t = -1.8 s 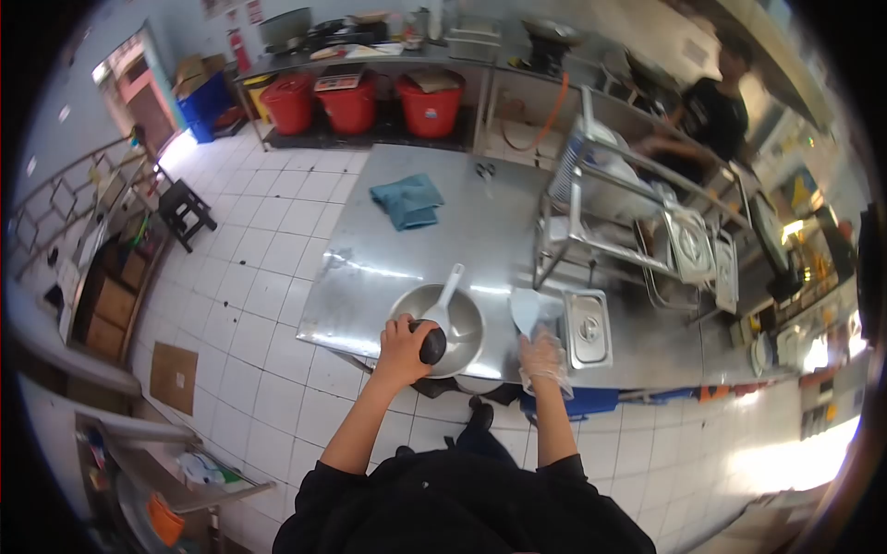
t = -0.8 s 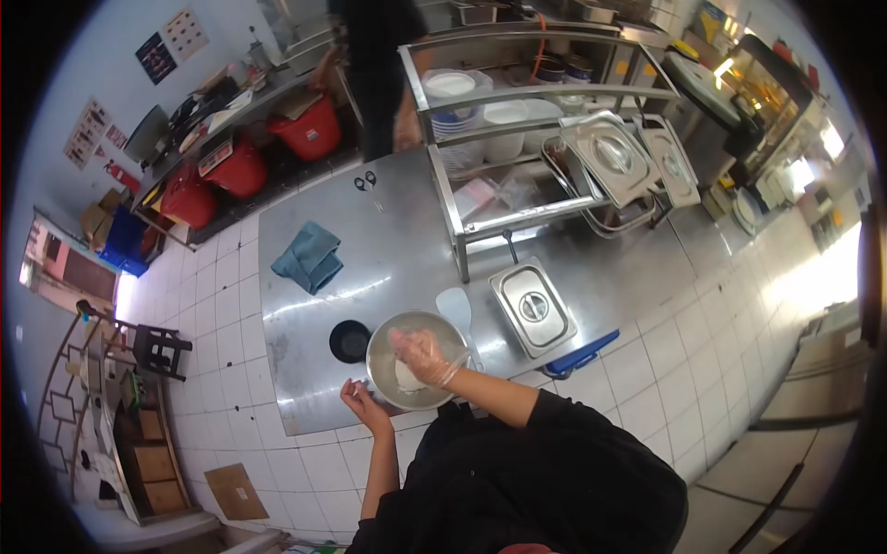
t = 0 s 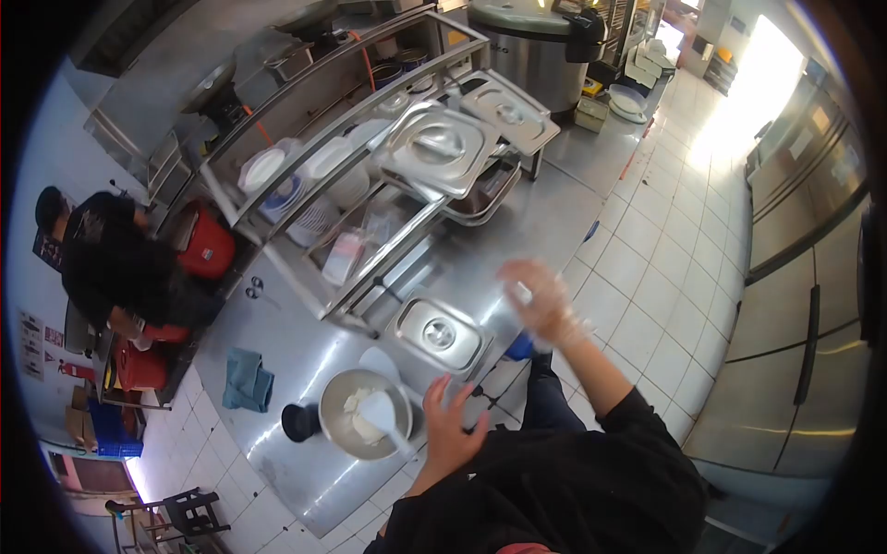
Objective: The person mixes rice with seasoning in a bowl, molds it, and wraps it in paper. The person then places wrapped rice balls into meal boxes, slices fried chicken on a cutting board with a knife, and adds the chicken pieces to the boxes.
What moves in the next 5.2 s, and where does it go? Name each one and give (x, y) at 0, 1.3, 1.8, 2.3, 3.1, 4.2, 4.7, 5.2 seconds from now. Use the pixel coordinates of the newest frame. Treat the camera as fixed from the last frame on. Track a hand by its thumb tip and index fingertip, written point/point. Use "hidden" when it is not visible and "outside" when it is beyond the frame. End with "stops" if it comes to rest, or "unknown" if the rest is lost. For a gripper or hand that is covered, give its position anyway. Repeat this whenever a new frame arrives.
white rice paddle: (384, 418) (384, 418) (384, 418) (384, 418) (343, 420) (357, 398) (353, 400) (379, 391)
square tub of green seasoning: hidden (566, 220) (531, 261) (480, 381) (312, 480) (304, 497) (297, 494) (382, 442)
small square tub lid: hidden (557, 224) (541, 218) (536, 227) stops
left hand: (485, 415)/(466, 382) (573, 276)/(532, 247) (539, 289)/(496, 253) (516, 393)/(445, 377) (354, 475)/(292, 479) (344, 491)/(288, 497) (338, 487)/(283, 497) (426, 459)/(353, 428)
right hand: (504, 290)/(500, 273) (574, 244)/(551, 214) (553, 216)/(544, 203) (510, 274)/(498, 261) (341, 420)/(304, 413) (359, 398)/(344, 383) (366, 395)/(343, 389) (461, 291)/(458, 266)

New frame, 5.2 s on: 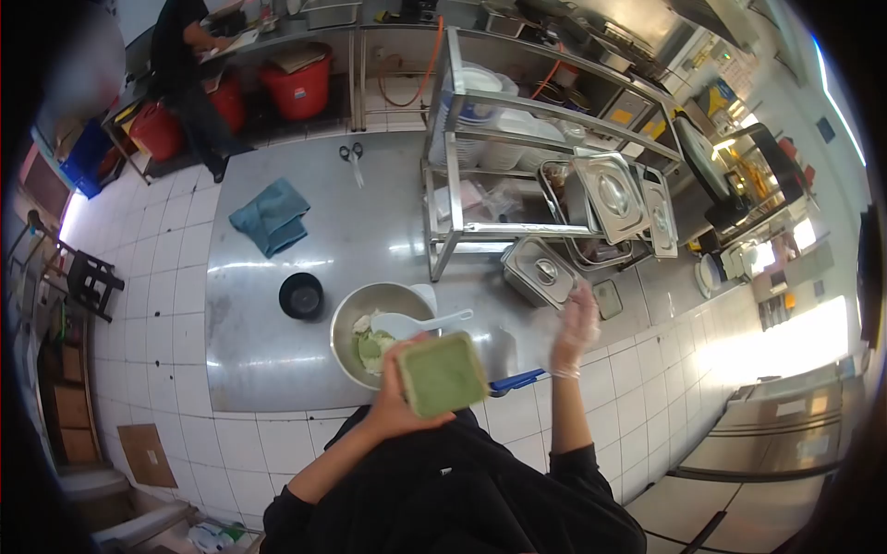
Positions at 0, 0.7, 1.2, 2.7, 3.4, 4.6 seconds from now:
white rice paddle: (409, 325) (409, 325) (409, 325) (372, 339) (403, 309) (368, 337)
square tub of green seasoning: (442, 375) (500, 326) stops
left hand: (448, 415)/(408, 342) (495, 390)/(473, 331) (338, 355)/(310, 335) (340, 358)/(329, 335) (345, 367)/(328, 346) (332, 375)/(315, 351)
right hand: (570, 304)/(582, 285) (597, 305)/(626, 275) (562, 310)/(588, 288) (402, 345)/(396, 340) (410, 314)/(426, 318) (390, 346)/(405, 343)

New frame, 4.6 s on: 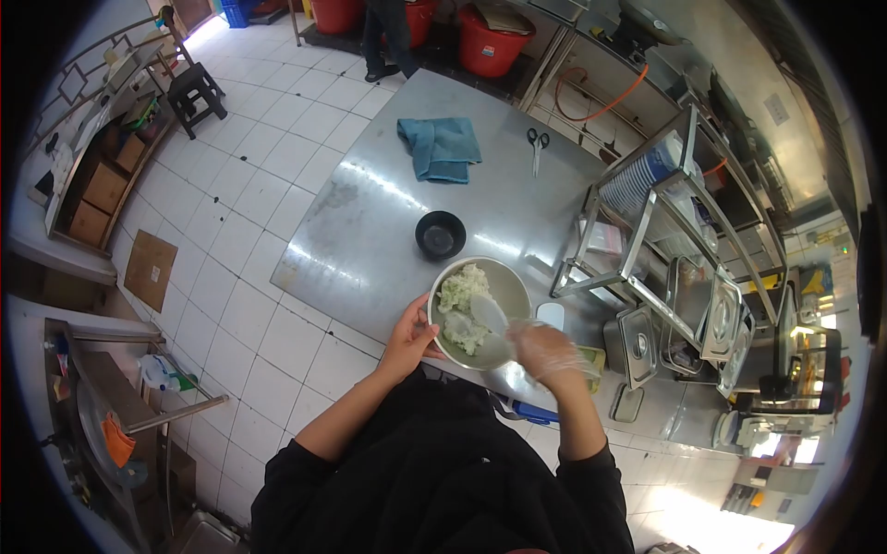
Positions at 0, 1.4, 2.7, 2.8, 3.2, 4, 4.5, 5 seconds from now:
white rice paddle: (489, 313) (484, 306) (478, 348) (473, 330) (486, 312) (464, 318) (480, 342) (486, 322)
left hand: (436, 326)/(429, 294) (433, 306)/(430, 276) (433, 316)/(431, 287) (439, 318)/(437, 287) (437, 313)/(433, 282) (435, 310)/(430, 280) (433, 314)/(427, 285) (429, 313)/(423, 284)
right hand: (510, 334)/(518, 338) (506, 329)/(507, 334) (494, 364)/(493, 360) (488, 355)/(492, 354) (498, 342)/(499, 341) (481, 340)/(486, 340) (497, 350)/(502, 359) (515, 346)/(522, 348)

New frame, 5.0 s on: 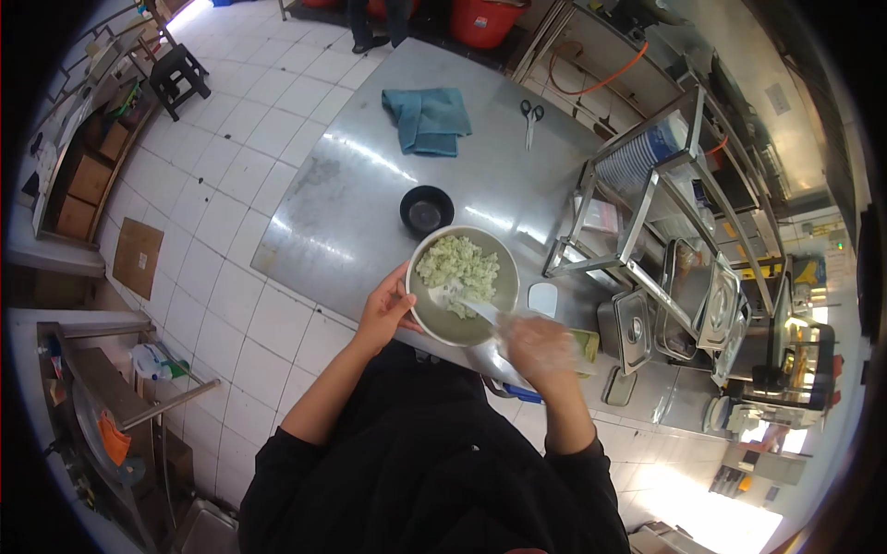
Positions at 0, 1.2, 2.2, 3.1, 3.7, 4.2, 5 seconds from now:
white rice paddle: (475, 306) (456, 298) (485, 321) (467, 289) (496, 274) (460, 333) (463, 313)
left hand: (415, 297)/(408, 265) (415, 293)/(412, 265) (425, 291)/(421, 261) (418, 294)/(418, 264) (425, 290)/(426, 260) (419, 298)/(418, 270) (415, 288)/(415, 262)
right hand: (507, 333)/(514, 334) (479, 331)/(486, 335) (511, 338)/(510, 338) (491, 298)/(500, 302) (510, 289)/(518, 291) (482, 355)/(484, 356) (478, 337)/(481, 313)

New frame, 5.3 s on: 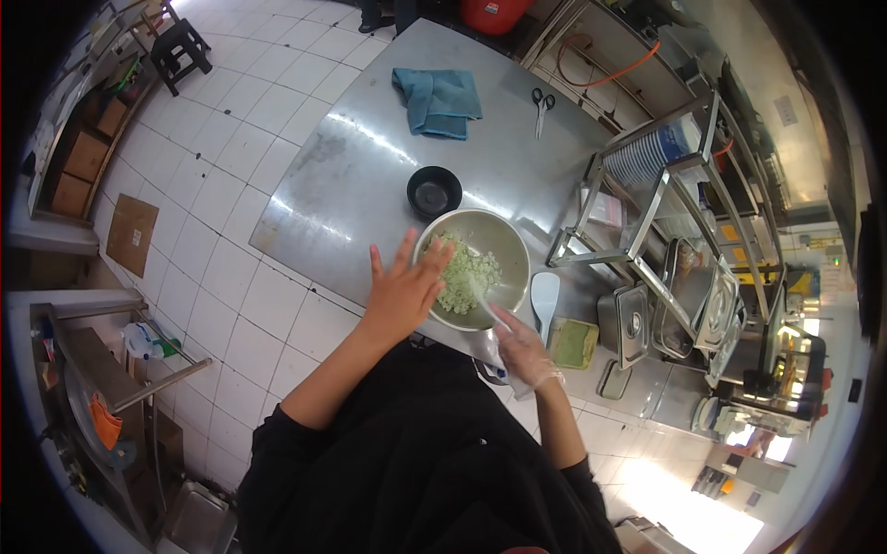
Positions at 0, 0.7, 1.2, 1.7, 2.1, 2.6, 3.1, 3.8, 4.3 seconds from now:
small black bowl: (434, 191) (434, 191) (434, 191) (434, 191) (434, 191) (434, 191) (439, 193) (452, 235) (474, 220)
steel mixing bowl: (473, 269) (474, 278) (471, 281) (477, 291) (480, 305) (475, 303) (491, 309) stops
white rice paddle: (480, 292) (490, 285) (466, 312) (473, 291) (457, 331) (485, 285) (488, 306) (480, 335) (474, 276)
left hand: (428, 272)/(437, 236) (423, 276)/(421, 258) (416, 269)/(416, 252) (432, 262)/(434, 248) (439, 271)/(442, 259) (433, 272)/(437, 259) (451, 221)/(415, 159) (441, 249)/(434, 214) (463, 223)/(464, 199)
right hand: (493, 335)/(493, 309) (506, 320)/(500, 295) (483, 322)/(493, 329) (487, 316)/(483, 317) (472, 339)/(477, 345) (501, 309)/(495, 289) (509, 320)/(511, 321) (485, 356)/(494, 347) (499, 311)/(498, 300)

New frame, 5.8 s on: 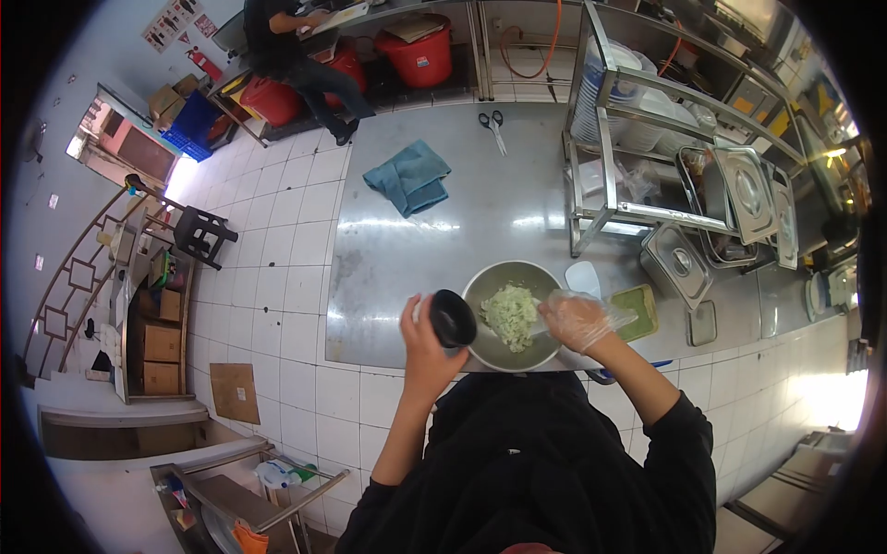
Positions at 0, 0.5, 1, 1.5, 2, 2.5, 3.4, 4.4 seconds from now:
small black bowl: (452, 319) (499, 314) (461, 298) (467, 272) (483, 302) (432, 306) (497, 330) (494, 334)
white rice paddle: (535, 316) (519, 304) hidden hidden hidden (527, 330) (518, 326) (512, 333)
left hand: (458, 335)/(419, 293) (518, 338)/(479, 290) (488, 313)/(440, 282) (485, 294)/(456, 255) (512, 322)/(460, 284) (466, 321)/(409, 292) (510, 355)/(483, 299) (511, 357)/(474, 304)
right hand: (541, 307)/(553, 313) (557, 324)/(561, 321) (528, 302)/(531, 300) (513, 327)/(513, 325) (524, 338)/(534, 342) (528, 323)/(536, 321) (528, 332)/(540, 317) (521, 334)/(537, 347)

